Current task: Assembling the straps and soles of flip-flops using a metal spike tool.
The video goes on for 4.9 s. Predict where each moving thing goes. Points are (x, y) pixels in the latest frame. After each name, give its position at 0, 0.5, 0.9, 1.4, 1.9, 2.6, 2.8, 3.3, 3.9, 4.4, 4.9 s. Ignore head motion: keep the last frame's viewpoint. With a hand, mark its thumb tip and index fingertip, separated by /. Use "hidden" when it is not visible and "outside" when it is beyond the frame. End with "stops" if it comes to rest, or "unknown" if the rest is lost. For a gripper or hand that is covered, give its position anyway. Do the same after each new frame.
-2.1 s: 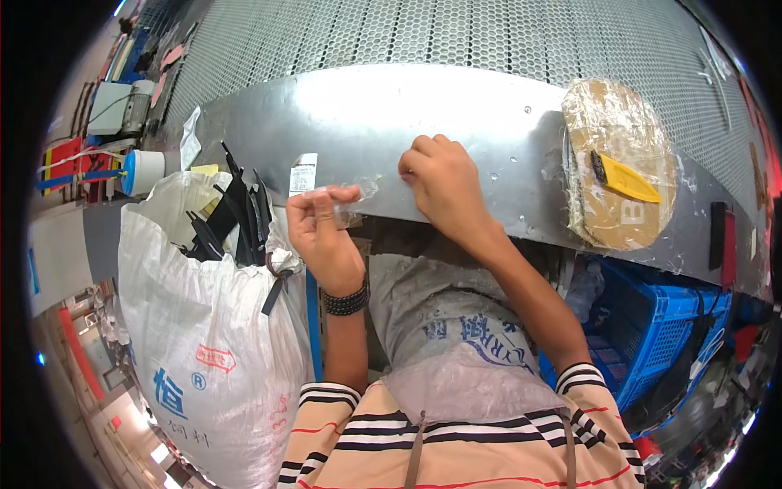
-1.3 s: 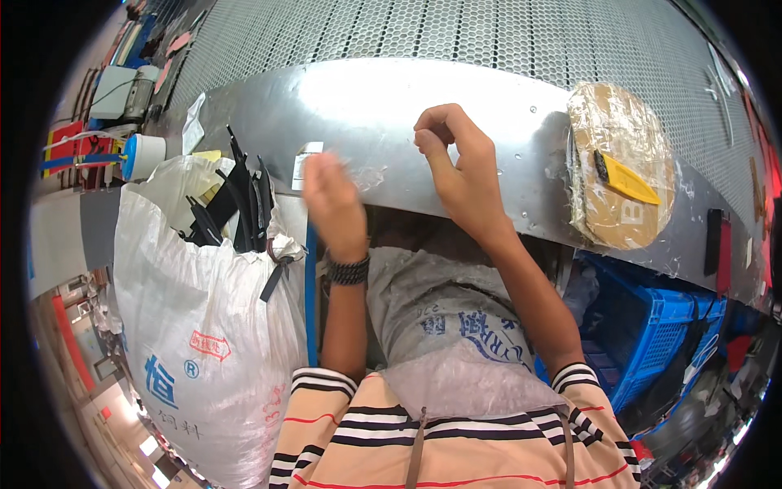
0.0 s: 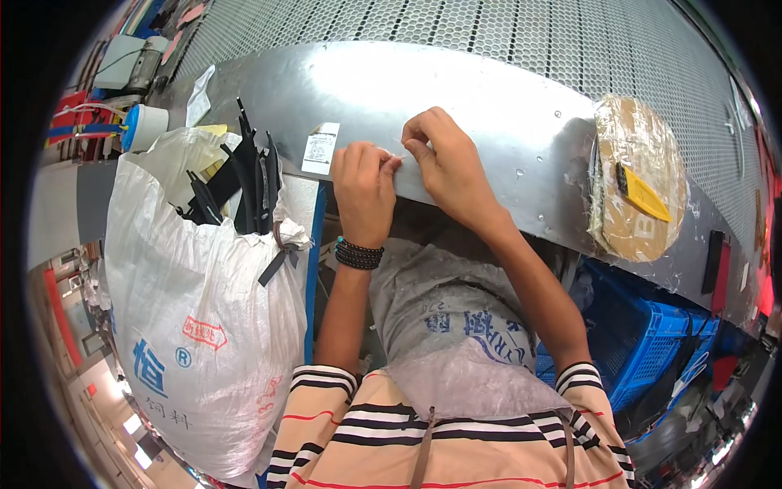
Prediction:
translucent scrap of dried glue: (393, 156) (365, 137) (397, 151) (376, 199) (436, 210) (509, 188) (482, 197) (526, 192) hidden hidden hidden
left hand: (392, 160)/(380, 149) (355, 140)/(357, 136) (394, 162)/(395, 160) (319, 155)/(334, 182) (393, 190)/(410, 210) (433, 210)/(450, 167) (393, 194)/(410, 178) (344, 153)/(352, 122) (350, 82)/(351, 56) (556, 379)/(587, 319) (542, 311)/(509, 292)
right hand: (413, 144)/(412, 142) (421, 149)/(414, 145) (429, 163)/(410, 151) (390, 236)/(388, 242) (419, 230)/(422, 178) (479, 188)/(489, 170) (473, 189)/(484, 178) (463, 181)/(464, 161) (500, 286)/(483, 61) (702, 382)/(655, 346) (551, 341)/(552, 341)

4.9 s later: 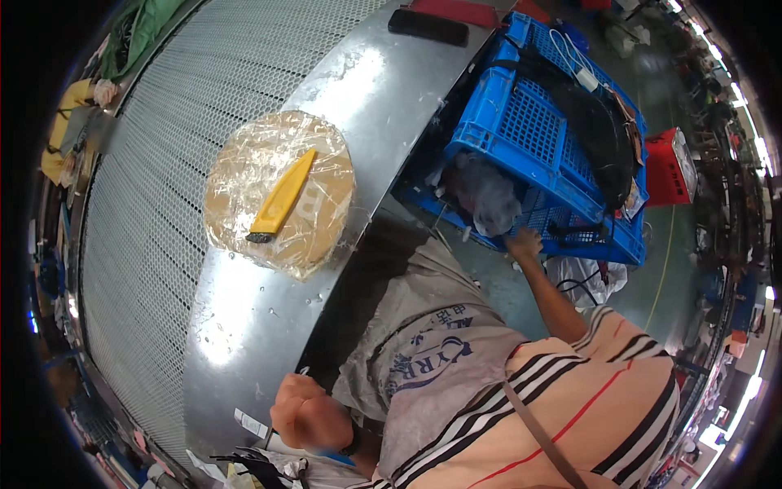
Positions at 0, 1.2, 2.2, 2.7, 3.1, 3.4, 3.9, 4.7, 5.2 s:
left hand: (305, 410)/(312, 402) (299, 378)/(317, 345) (248, 432)/(219, 389) (249, 425)/(228, 387) (253, 391)/(241, 385) (250, 390)/(239, 384) (250, 384)/(245, 378) (249, 298)/(240, 273) (243, 292)/(232, 264)
right hand: (501, 228)/(504, 224) (325, 339)/(310, 346) (302, 387)/(307, 376) (340, 321)/(350, 324) (481, 191)/(476, 187) (485, 187)/(487, 189) (488, 199)/(491, 199) (429, 156)/(422, 162) (426, 199)/(423, 188)

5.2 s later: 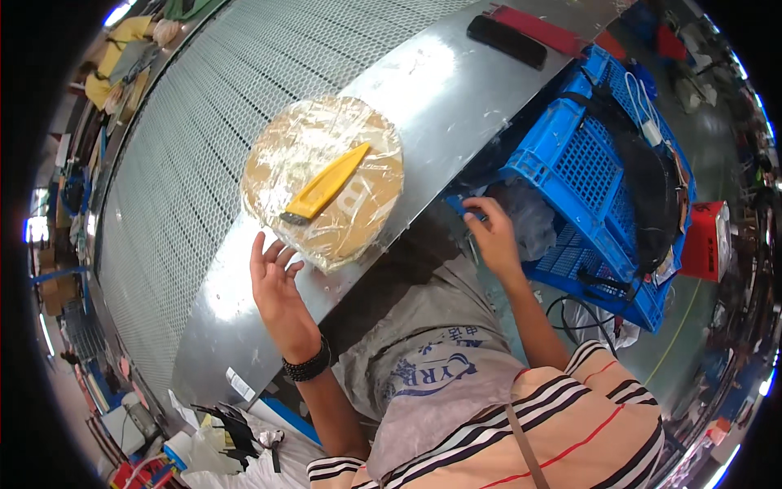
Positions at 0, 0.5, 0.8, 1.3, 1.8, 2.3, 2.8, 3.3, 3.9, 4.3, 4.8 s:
round tape-covered cardboard pad: (323, 180) (342, 149) (356, 120) (363, 118) stops
yellow glue brush: (325, 185) (349, 150) (368, 116) (377, 113) stops
left hand: (266, 268)/(261, 236) (276, 239)/(263, 203) (319, 211)/(284, 175) (410, 312)/(411, 286) (300, 338)/(301, 333) (292, 330)/(292, 323) (329, 226)/(318, 220) (265, 215)/(276, 220) (364, 279)/(364, 271) (331, 291)/(337, 287) (336, 290)/(338, 287)
right hand: (468, 216)/(467, 205) (471, 199)/(467, 199) (466, 202)/(462, 205) (422, 308)/(415, 302) (346, 243)/(339, 231) (344, 220)/(344, 218) (348, 207)/(349, 206) (364, 198)/(363, 202) (404, 250)/(393, 236) (395, 255)/(381, 241) (391, 255)/(377, 244)

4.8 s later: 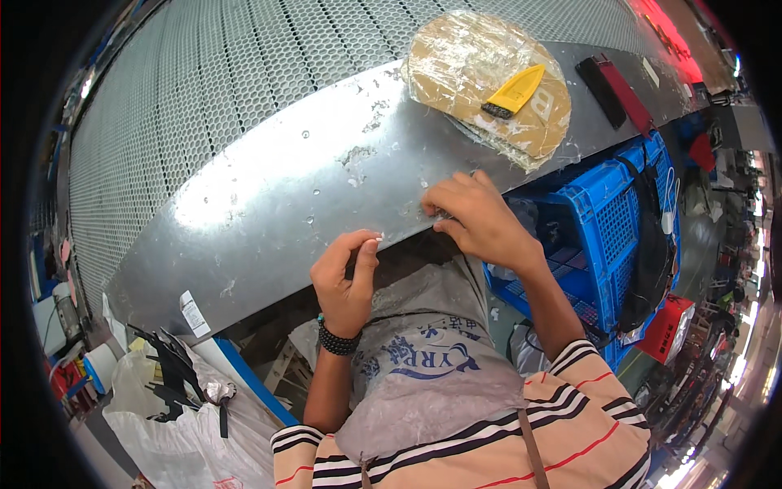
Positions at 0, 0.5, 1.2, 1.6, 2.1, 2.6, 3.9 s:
left hand: (371, 241)/(372, 238) (370, 240)/(374, 240) (370, 241)/(372, 240) (369, 245)/(371, 243) (423, 245)/(431, 239) (432, 271)/(437, 270) (487, 307)/(482, 311)
right hand: (441, 227)/(434, 210) (442, 225)/(440, 207) (441, 214)/(436, 209) (450, 213)/(442, 211) (496, 215)/(493, 216) (464, 202)/(458, 229) (573, 235)/(563, 259)

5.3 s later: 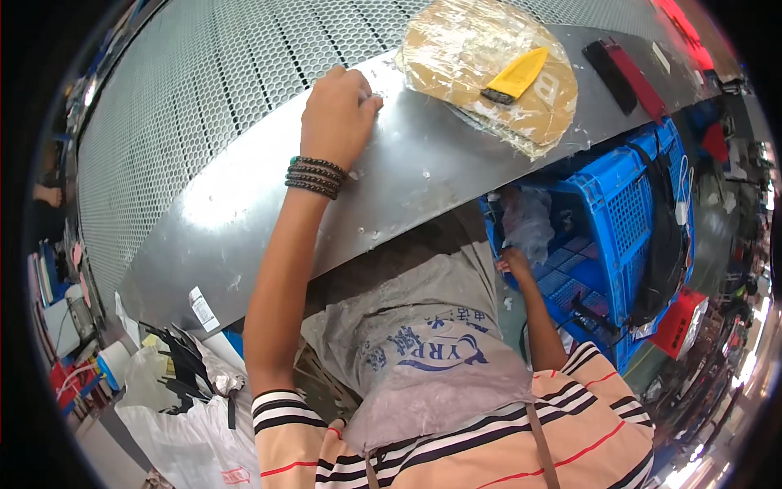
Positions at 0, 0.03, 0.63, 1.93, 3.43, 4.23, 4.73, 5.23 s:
left hand: (371, 96)/(362, 91) (372, 96)/(363, 93) (348, 97)/(348, 118) (390, 235)/(398, 212) (265, 221)/(272, 226) (262, 243)/(271, 248) (265, 238)/(273, 243) (277, 229)/(283, 236)
right hand: (502, 251)/(497, 255) (503, 250)/(498, 253) (526, 211)/(525, 223) (506, 211)/(501, 222) (357, 214)/(347, 162) (361, 214)/(354, 163) (383, 232)/(370, 182) (388, 225)/(373, 171)

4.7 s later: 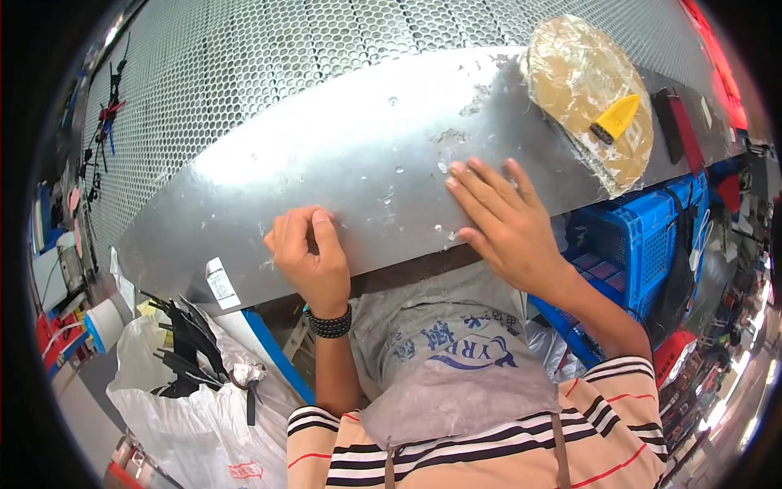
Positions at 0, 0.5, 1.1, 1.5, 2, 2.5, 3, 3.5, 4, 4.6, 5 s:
left hand: (319, 217)/(327, 224) (334, 208)/(339, 218) (419, 182)/(418, 163) (437, 165)/(442, 158) (448, 157)/(450, 152) (452, 184)/(443, 177) (406, 237)/(393, 154) (348, 224)/(354, 187) (375, 292)/(362, 208) (443, 309)/(430, 240) (363, 290)/(345, 251)
right hand: (457, 234)/(455, 179) (459, 227)/(459, 168) (497, 186)/(493, 181) (491, 178)/(489, 174) (500, 172)/(496, 170) (501, 176)/(479, 163) (430, 198)/(419, 178) (459, 210)/(470, 215) (474, 285)/(413, 250) (450, 192)/(449, 133) (447, 159)/(454, 154)

